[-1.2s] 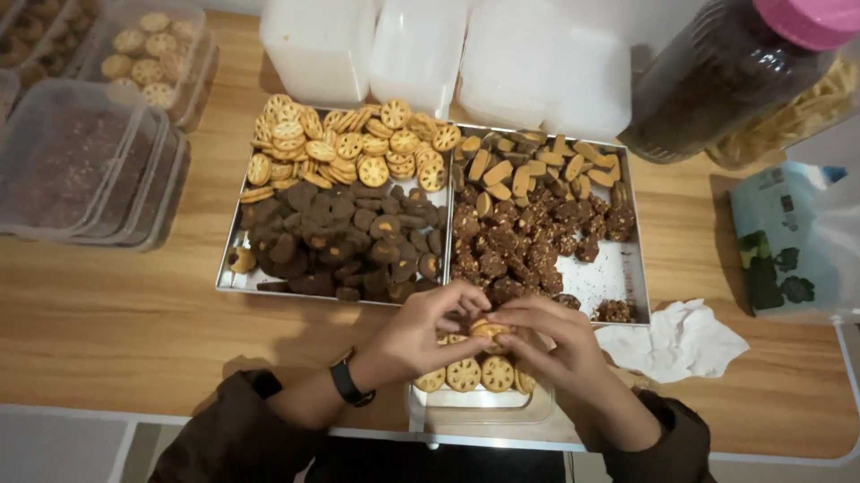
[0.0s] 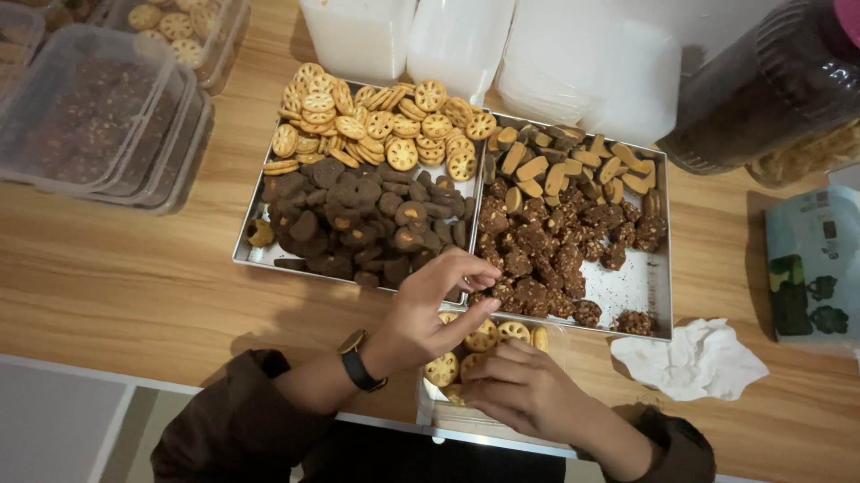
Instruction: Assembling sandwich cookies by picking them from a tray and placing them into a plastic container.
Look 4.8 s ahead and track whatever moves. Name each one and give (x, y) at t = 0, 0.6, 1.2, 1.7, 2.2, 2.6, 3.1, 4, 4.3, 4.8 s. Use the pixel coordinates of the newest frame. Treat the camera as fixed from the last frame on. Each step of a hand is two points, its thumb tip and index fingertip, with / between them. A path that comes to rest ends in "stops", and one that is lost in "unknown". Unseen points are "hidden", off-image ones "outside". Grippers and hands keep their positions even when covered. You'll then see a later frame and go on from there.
round golden sandwich cookie: hidden hidden hidden hidden hidden (523, 295) (516, 374) (501, 396) stops
left hand: (492, 303)/(498, 276) (479, 281)/(485, 265) (354, 156)/(361, 134) (395, 145)/(419, 144) (406, 148)/(408, 152) (515, 297)/(523, 288) (510, 314)/(520, 291) (513, 302)/(514, 279) stops
right hand: (467, 403)/(454, 392) (461, 407)/(452, 390) (481, 389)/(478, 365) (491, 371)/(486, 355) (522, 345)/(512, 337) (549, 333)/(562, 294) (526, 384)/(521, 377) (508, 408)/(504, 400) (506, 403)/(504, 401) (507, 389)/(500, 388)

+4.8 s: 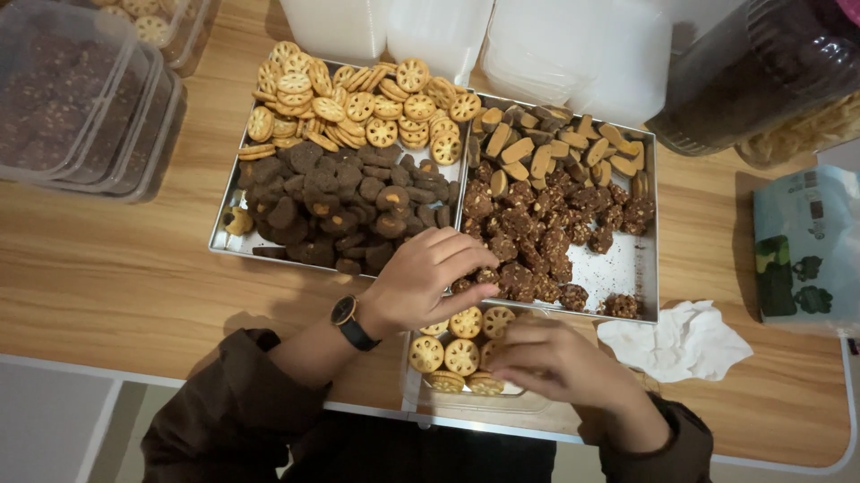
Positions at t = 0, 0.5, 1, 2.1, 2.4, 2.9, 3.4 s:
crumpled white tissue: (679, 342) (679, 342) (679, 342) (679, 342) (679, 342) (688, 360) (739, 408)
left hand: (494, 291)/(496, 266) (496, 292)/(496, 266) (494, 290)/(496, 264) (494, 290)/(495, 264) (498, 285)/(498, 259) (645, 406)/(653, 319) (756, 451)/(728, 458)
right hand: (490, 377)/(483, 376) (493, 360)/(491, 352) (521, 328)/(515, 323) (467, 415)/(444, 390) (611, 332)/(618, 301) (688, 388)/(695, 383) (722, 420)/(733, 411)

